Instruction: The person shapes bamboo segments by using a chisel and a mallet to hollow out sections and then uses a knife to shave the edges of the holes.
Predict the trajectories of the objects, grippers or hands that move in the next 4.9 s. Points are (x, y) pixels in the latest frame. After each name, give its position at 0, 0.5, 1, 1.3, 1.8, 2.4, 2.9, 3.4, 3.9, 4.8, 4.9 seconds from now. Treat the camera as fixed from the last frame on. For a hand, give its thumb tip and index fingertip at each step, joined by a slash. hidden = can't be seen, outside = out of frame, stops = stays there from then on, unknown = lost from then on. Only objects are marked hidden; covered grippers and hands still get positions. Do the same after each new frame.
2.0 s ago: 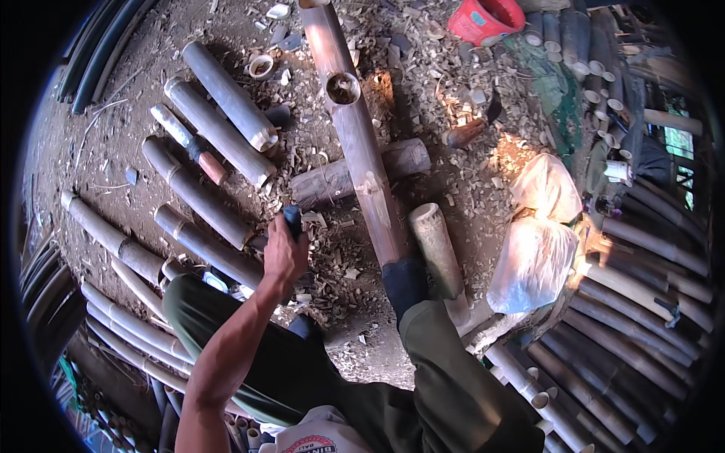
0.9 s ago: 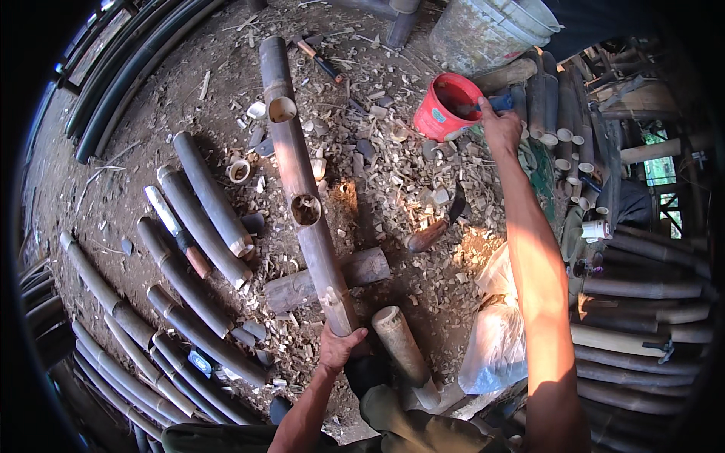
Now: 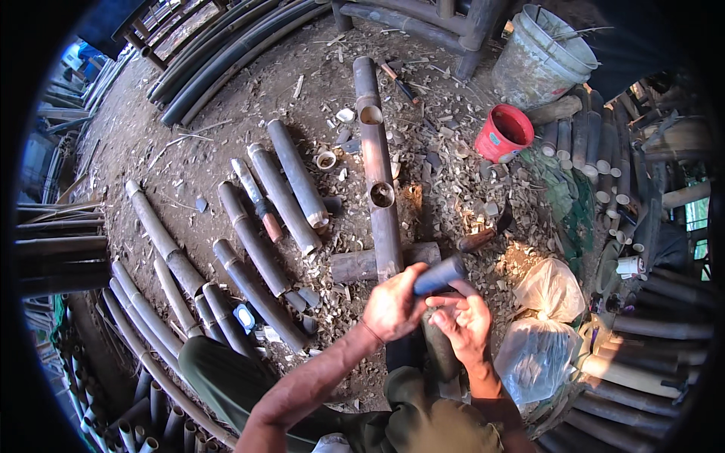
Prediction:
chisel with dark blue handle: (421, 284) (335, 232) (394, 226) (400, 229) (409, 237) (404, 217) (309, 184) (290, 200) (293, 209) (290, 206) (289, 205)
pale wooden club mallet: (442, 351) (437, 340) (501, 322) (563, 301) (564, 252) (479, 168) (476, 207) (440, 188) stops
long bamboo pole with round holes: (383, 207) (383, 207) (383, 207) (383, 207) (383, 207) (383, 207) (383, 207) (374, 193) (389, 198) (380, 198) (378, 195)
left hand: (425, 300)/(421, 268) (357, 238)/(355, 237) (420, 220)/(418, 226) (424, 224)/(420, 232) (429, 229)/(420, 239) (422, 218)/(418, 228) (321, 189)/(311, 185) (325, 190)/(301, 171) (326, 206)/(308, 185) (317, 206)/(303, 185) (316, 203)/(302, 183)
right hand: (435, 313)/(450, 283) (430, 377)/(459, 353) (475, 379)/(489, 345) (519, 380)/(520, 330) (514, 340)/(539, 280) (503, 246)/(512, 177) (460, 220)/(489, 195) (375, 214)/(419, 191) (378, 236)/(405, 225) (370, 233)/(398, 223) (368, 230)/(395, 220)

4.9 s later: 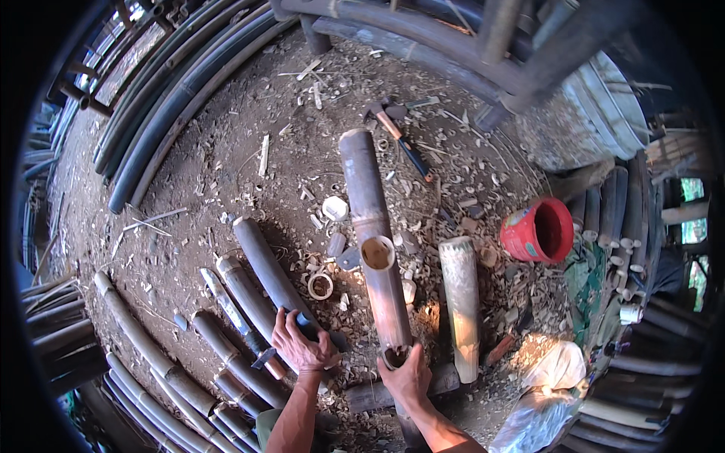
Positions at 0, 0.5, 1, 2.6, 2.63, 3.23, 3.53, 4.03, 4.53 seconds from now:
chisel with dark blue handle: (285, 342) (286, 333) (286, 334) (346, 423) (353, 425) (423, 412) (422, 408) (437, 407) (430, 385)
pale wooden club mallet: (461, 308) (461, 308) (461, 308) (506, 362) (518, 369) (576, 427) (581, 441) (566, 452) (613, 403)
long bamboo pole with round holes: (393, 337) (394, 348) (402, 357) (420, 424) stops
left hand: (316, 332)/(294, 311) (318, 322)/(291, 303) (318, 321)/(293, 301) (369, 410)/(367, 402) (377, 411)/(374, 409) (450, 406)/(441, 414) (450, 403)/(440, 411) (460, 405)/(454, 409) (452, 387)/(445, 390)
right hand: (381, 361)/(410, 345) (376, 351)/(406, 337) (386, 349)/(413, 336) (490, 408)/(501, 383) (496, 418)/(511, 390) outside/(555, 429) outside/(552, 442) outside/(558, 447) (624, 429)/(653, 406)

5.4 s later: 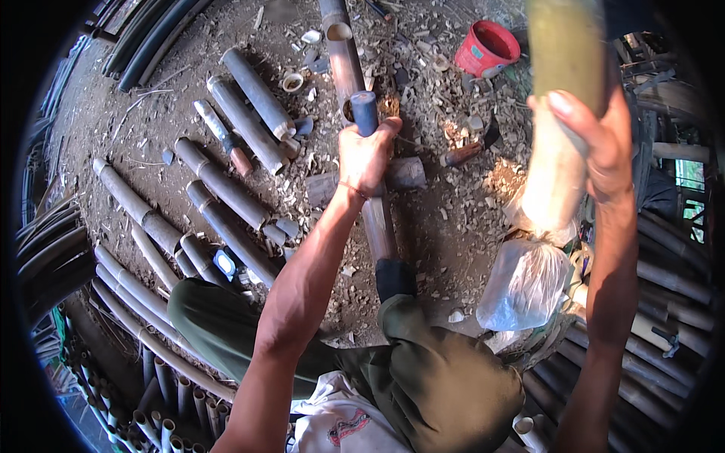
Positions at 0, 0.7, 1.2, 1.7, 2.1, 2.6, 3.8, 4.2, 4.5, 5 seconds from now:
chisel with dark blue handle: (366, 125) (354, 145) (357, 147) (366, 137) (380, 189) (402, 252) (411, 246) (410, 238) stops
pale wooden club mallet: (563, 102) (558, 126) (554, 108) (542, 122) (534, 130) (439, 280) (472, 283) (467, 278) (523, 394) (460, 288)
left hand: (395, 123)/(386, 141) (377, 133)/(365, 154) (380, 137)/(378, 151) (386, 131)/(384, 145) (405, 180)/(396, 186) (414, 281)/(415, 265) (423, 263)/(419, 252) (428, 260)/(425, 244) stops
right hand: (559, 98)/(557, 52) (560, 137)/(549, 85) (524, 135)/(531, 54) unknown

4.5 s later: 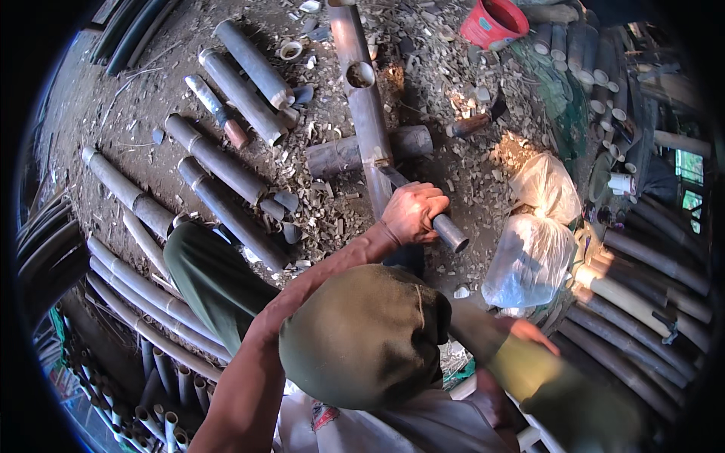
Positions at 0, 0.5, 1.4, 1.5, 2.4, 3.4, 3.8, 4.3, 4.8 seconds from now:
chisel with dark blue handle: (424, 208) (419, 212) (371, 100) (375, 109) (401, 115) (360, 130) (367, 131) (411, 155) (410, 154)
pale wooden club mallet: (538, 374) (471, 263) (561, 247) (563, 228) hidden (569, 164) (599, 173) (673, 197) (655, 242)
left hand: (436, 231)/(435, 213) (432, 230)/(434, 216) (400, 93)/(391, 111) (403, 106)/(393, 122) (429, 121)/(423, 130) (388, 119)/(374, 139) (396, 126)/(389, 143) (431, 148)/(419, 149) (427, 143)/(421, 146)
right hand: (532, 367)/(543, 341) (475, 326)/(504, 311) (529, 313)/(528, 265) (541, 292)/(532, 246) unknown

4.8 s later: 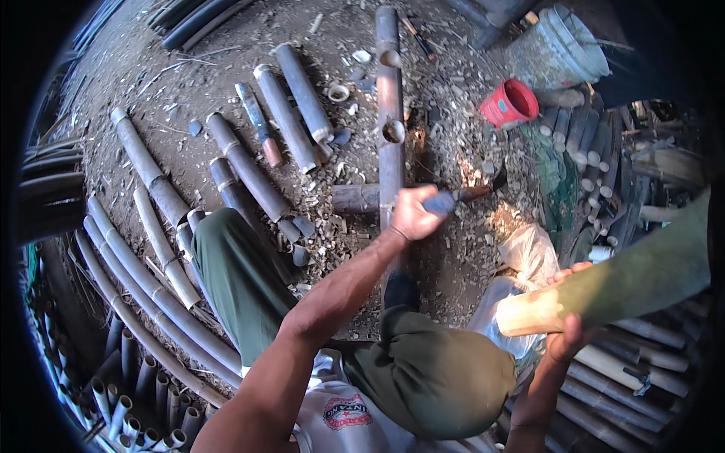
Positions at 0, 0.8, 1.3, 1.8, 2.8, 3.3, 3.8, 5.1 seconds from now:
chisel with dark blue handle: (428, 206) (392, 173) (390, 178) (393, 175) (400, 170) (401, 178) (397, 176) (404, 234)
pale wooden club mallet: (617, 283) (572, 234) (569, 210) (479, 165) (537, 245) (533, 247) (589, 246) (561, 229)
left hand: (444, 199)/(438, 200) (413, 167)/(403, 182) (414, 174)/(404, 189) (405, 171)/(396, 155) (418, 158)/(408, 170) (423, 168)/(411, 180) (419, 168)/(411, 182) (436, 211)/(425, 217)
right hand: (564, 317)/(588, 264) (542, 291)/(547, 248) (532, 237)/(572, 177) (488, 212)/(522, 142) (528, 270)/(541, 242) (523, 271)/(538, 242) (572, 247)/(590, 218) (525, 258)/(541, 220)

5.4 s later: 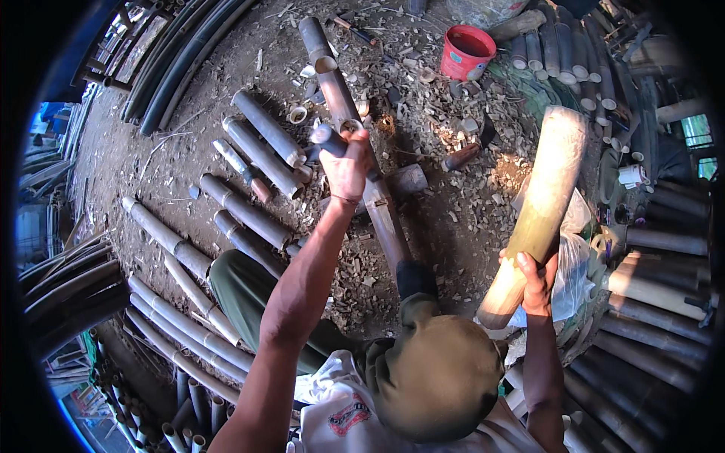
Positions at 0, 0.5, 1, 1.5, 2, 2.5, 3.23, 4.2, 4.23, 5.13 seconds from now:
chisel with dark blue handle: (338, 148) (365, 167) (373, 179) (383, 167) (380, 169) (378, 197) (359, 175) (363, 173) (371, 168) (355, 170)
pale wooden club mallet: (540, 215) (536, 216) (538, 197) (459, 110) (477, 105) (469, 150) (511, 205) (410, 146) (411, 135) (543, 198)
left hand: (361, 132)/(356, 152) (389, 157)/(382, 174) (393, 165)/(386, 181) (402, 159)/(396, 169) (403, 166)/(402, 172) (393, 175)/(389, 189) (377, 157)/(372, 173) (391, 158)/(385, 174) (391, 158)/(385, 175) (374, 155)/(374, 170)
right hand: (523, 253)/(533, 228) (517, 266)/(530, 230) (516, 259)/(539, 207) (503, 179)/(519, 96) (490, 178)/(520, 87) (474, 222)/(506, 137) (505, 245)/(525, 199) (477, 176)/(467, 111) (470, 177)/(440, 116) (528, 252)/(553, 203)

